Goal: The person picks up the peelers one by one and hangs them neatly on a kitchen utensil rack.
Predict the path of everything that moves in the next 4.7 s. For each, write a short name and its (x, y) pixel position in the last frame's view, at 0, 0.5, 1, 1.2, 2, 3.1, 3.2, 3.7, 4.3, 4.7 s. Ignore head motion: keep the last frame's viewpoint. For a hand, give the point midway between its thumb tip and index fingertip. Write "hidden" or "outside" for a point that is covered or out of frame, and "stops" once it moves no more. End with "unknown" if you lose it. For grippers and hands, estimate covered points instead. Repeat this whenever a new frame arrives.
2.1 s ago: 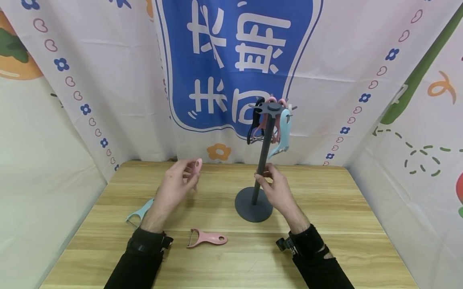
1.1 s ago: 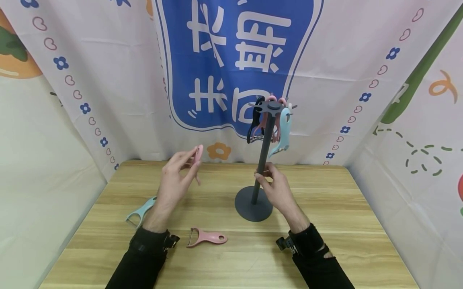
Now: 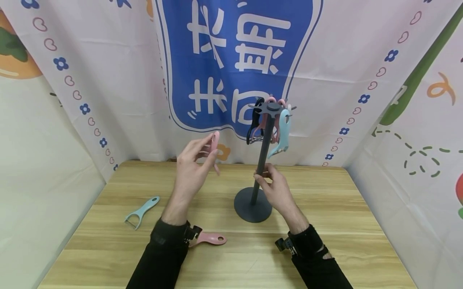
pink peeler: (214, 148) (221, 139) (228, 130) (232, 127) (242, 115) (248, 121) stops
left hand: (209, 144) (217, 134) (225, 125) (229, 122) (238, 112) (244, 116) (244, 116) (244, 119) (236, 129) (222, 133)

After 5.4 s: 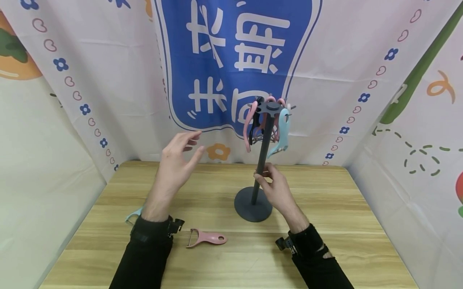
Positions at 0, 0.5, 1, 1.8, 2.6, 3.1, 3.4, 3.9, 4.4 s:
light blue peeler: (136, 214) (136, 214) (136, 214) (136, 214) (136, 214) (144, 207) (145, 207) (149, 198) (155, 183)
left hand: (196, 141) (179, 149) (171, 160) (160, 176) (151, 194) (146, 205) (145, 207) (150, 198) (153, 182)

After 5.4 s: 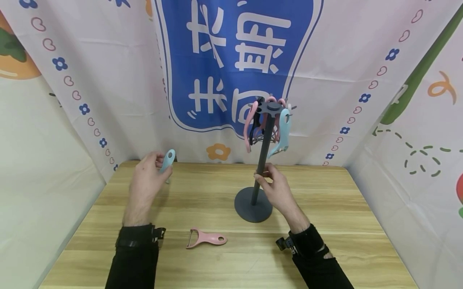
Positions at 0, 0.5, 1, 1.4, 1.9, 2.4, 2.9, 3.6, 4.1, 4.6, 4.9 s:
light blue peeler: (166, 165) (173, 157) (181, 154) (188, 153) (200, 153) (210, 148) (224, 144) (240, 131) (249, 123) (251, 126) (253, 127)
left hand: (161, 162) (168, 155) (175, 152) (183, 152) (195, 151) (206, 147) (220, 141) (234, 129) (243, 122) (246, 123) (247, 125)

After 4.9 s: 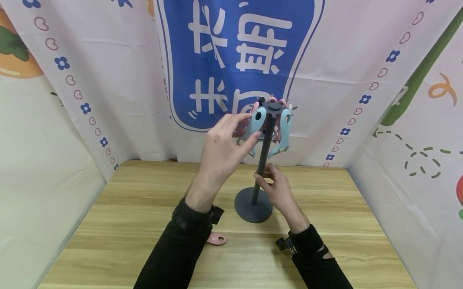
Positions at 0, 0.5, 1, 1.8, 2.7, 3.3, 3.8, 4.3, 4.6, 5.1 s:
pink peeler: (212, 238) (212, 238) (212, 238) (212, 238) (212, 238) (212, 238) (211, 239) (213, 235) (217, 231) (224, 222)
left hand: (248, 126) (244, 132) (233, 141) (221, 164) (221, 198) (214, 218) (207, 237) (204, 235) (208, 230) (224, 220)

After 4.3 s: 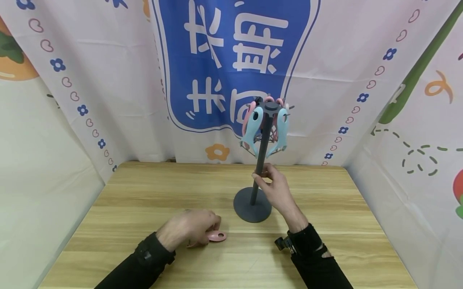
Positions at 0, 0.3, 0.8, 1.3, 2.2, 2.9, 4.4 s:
pink peeler: (211, 236) (214, 231) (220, 222) (230, 210) (240, 190) (250, 175) hidden
left hand: (203, 235) (207, 230) (223, 221) (226, 209) (236, 191) (245, 176) unknown

